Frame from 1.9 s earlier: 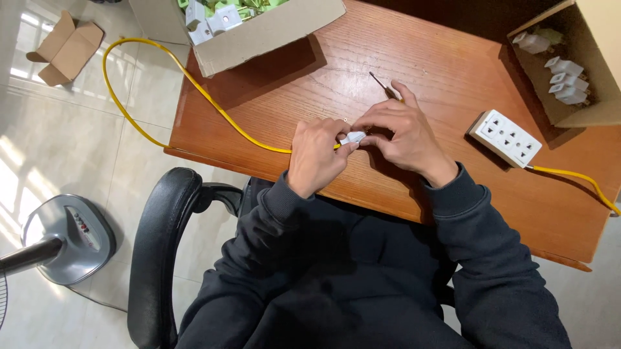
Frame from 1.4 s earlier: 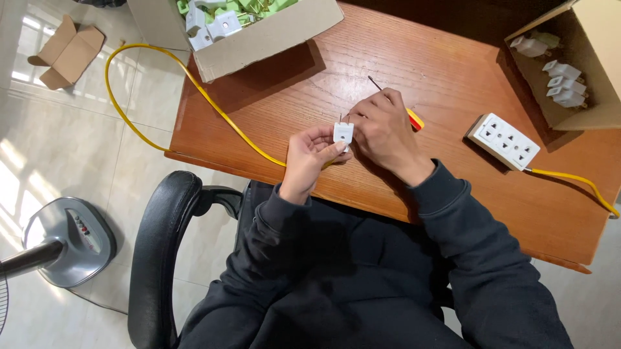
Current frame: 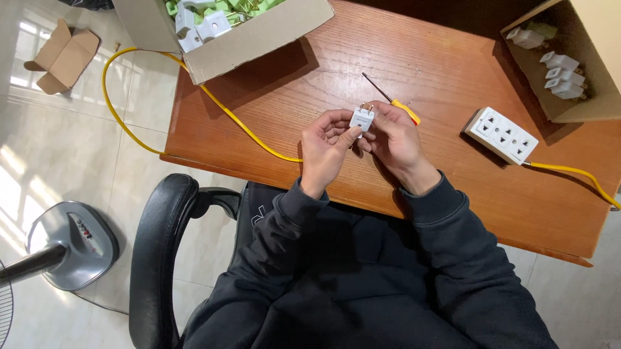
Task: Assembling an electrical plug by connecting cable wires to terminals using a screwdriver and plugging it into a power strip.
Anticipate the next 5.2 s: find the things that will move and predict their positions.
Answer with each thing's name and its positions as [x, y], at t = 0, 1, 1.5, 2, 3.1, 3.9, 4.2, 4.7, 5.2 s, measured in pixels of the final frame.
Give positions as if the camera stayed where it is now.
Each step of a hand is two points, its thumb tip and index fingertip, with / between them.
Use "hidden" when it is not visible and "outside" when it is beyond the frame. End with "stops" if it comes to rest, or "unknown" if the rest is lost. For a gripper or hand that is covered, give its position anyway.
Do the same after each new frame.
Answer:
yellow and red screwdriver: [396, 103] [396, 103] [396, 103] [380, 103] [403, 133] [405, 144] [405, 145] [398, 153] [411, 148]
right hand: [369, 108]/[360, 111] [363, 111]/[359, 115] [360, 114]/[359, 118] [377, 110]/[388, 94] [406, 138]/[398, 135] [394, 150]/[402, 133] [397, 143]/[412, 137] [391, 152]/[417, 146] [395, 149]/[424, 139]

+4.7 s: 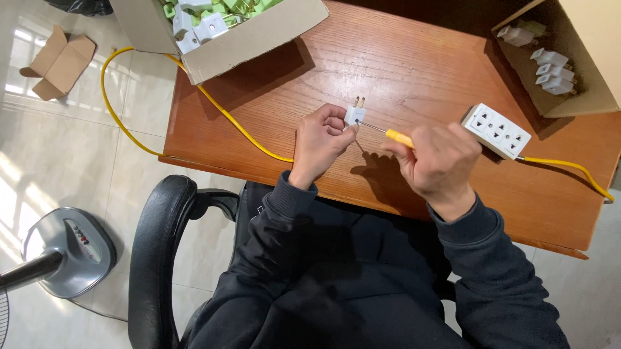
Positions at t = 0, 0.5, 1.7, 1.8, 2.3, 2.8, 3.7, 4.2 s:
right hand: [387, 148]/[413, 142] [391, 145]/[419, 134] [393, 142]/[418, 131] [387, 146]/[413, 119] [388, 143]/[412, 128] [389, 143]/[414, 126] [394, 145]/[413, 133] [395, 144]/[410, 134]

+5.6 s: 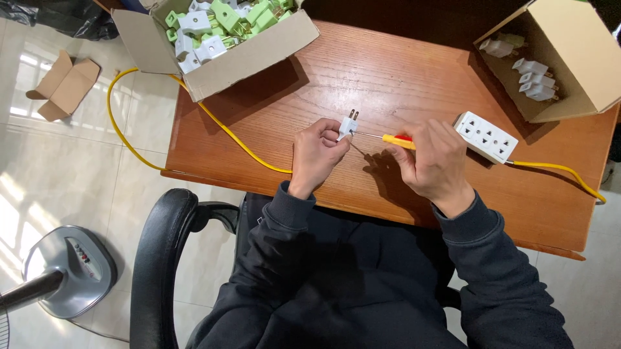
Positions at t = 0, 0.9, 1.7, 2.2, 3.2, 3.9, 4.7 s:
white two-pin plug: [347, 127] [339, 119] [413, 151] [485, 121] [479, 132] [398, 128] [380, 135]
yellow and red screwdriver: [389, 139] [410, 134] [378, 85] stops
white power strip: [485, 137] [485, 137] [485, 137] [485, 137] [419, 138] [398, 137] [394, 138]
yellow plug cable: [213, 117] [212, 118] [257, 126] [305, 104] [309, 112] [281, 138] [275, 144]
left hand: [351, 141]/[346, 131] [338, 132]/[334, 121] [412, 179]/[398, 158] [371, 174]/[371, 172] [397, 158]/[412, 125] [376, 155]/[383, 115] [374, 150]/[380, 122]
right hand: [386, 145]/[402, 137] [410, 140]/[417, 127] [422, 151]/[423, 148] [484, 114]/[494, 111] [498, 122]/[503, 117] [396, 125]/[407, 113] [376, 143]/[387, 127]

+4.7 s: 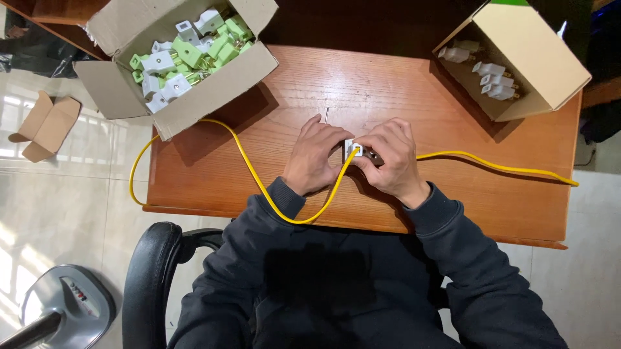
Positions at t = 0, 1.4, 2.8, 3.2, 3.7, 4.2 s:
white two-pin plug: [354, 149] [352, 136] stops
white power strip: [367, 152] [372, 140] stops
left hand: [350, 164]/[352, 138] [350, 157]/[349, 126] [342, 155]/[349, 125] stops
right hand: [347, 162]/[356, 144] [384, 166]/[392, 124] [380, 156]/[392, 124] stops

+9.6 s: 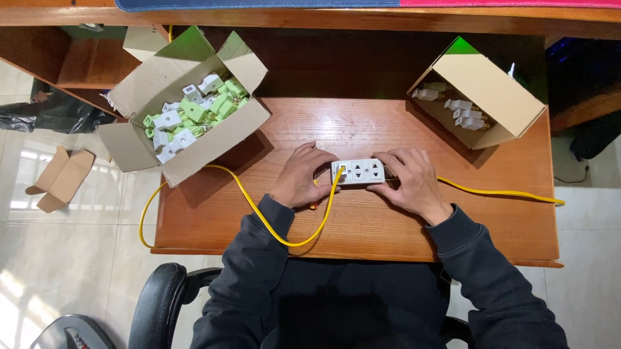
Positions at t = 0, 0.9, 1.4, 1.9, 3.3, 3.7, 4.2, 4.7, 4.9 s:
white two-pin plug: [342, 171] [340, 171] [339, 173] [360, 163] [363, 172] [357, 172] stops
right hand: [368, 187]/[375, 156] [332, 183]/[335, 161] [335, 183]/[338, 167] [356, 172]/[356, 153] [354, 177]/[355, 165] [349, 196]/[359, 149] [362, 188]/[368, 157] stops

